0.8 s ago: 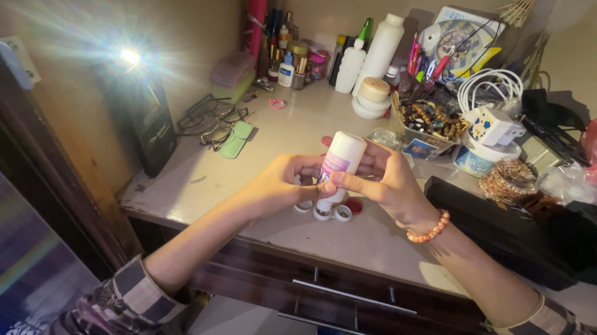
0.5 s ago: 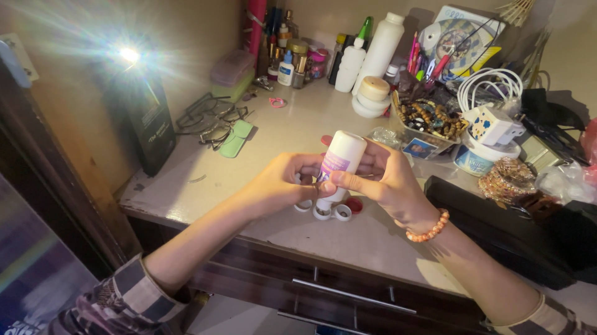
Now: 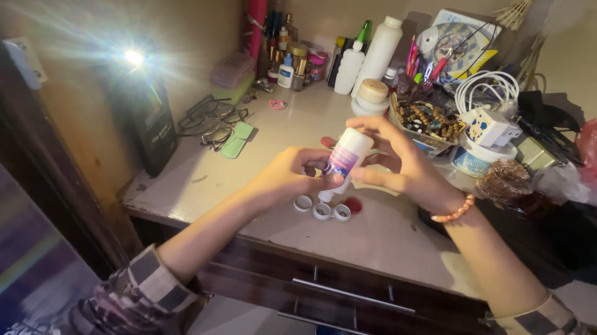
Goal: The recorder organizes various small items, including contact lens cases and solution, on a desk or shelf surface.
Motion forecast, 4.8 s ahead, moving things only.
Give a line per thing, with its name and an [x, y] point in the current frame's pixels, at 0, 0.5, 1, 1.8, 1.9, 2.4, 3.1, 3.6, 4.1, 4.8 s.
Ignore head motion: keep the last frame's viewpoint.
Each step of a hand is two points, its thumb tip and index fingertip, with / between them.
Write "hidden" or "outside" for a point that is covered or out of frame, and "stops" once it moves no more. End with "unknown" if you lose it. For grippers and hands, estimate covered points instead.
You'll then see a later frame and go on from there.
white contact lens solution bottle with purple label: [344, 161] [378, 147] [374, 128] [382, 118] [395, 123] [393, 164] [383, 177] [393, 162] stops
white lens case cap: [303, 203] [303, 203] [303, 203] [303, 203] [303, 203] [303, 203] [299, 204] [320, 199] [323, 208] [321, 207]
left hand: [343, 181]/[345, 168] [341, 126]/[347, 119] [365, 99]/[356, 85] [403, 87]/[414, 68] [398, 83]/[406, 49] [395, 117]/[414, 108] [290, 213]/[310, 191] [313, 204]/[315, 189] [316, 215]/[319, 202] [314, 214]/[316, 191]
right hand: [356, 174]/[353, 122] [382, 163]/[383, 131] [387, 139]/[388, 126] [376, 143]/[374, 113] [389, 135]/[384, 103] [411, 160]/[373, 144] [375, 196]/[391, 136] [352, 225]/[353, 203] [339, 222]/[340, 204] [336, 223]/[336, 204]

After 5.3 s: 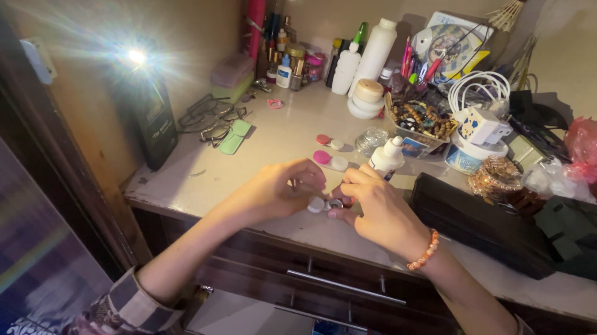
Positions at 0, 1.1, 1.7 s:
left hand: [314, 201]/[317, 184] [316, 211]/[322, 197] [314, 209]/[310, 192]
right hand: [332, 218]/[334, 202] [331, 220]/[337, 204] [353, 209]/[335, 192]

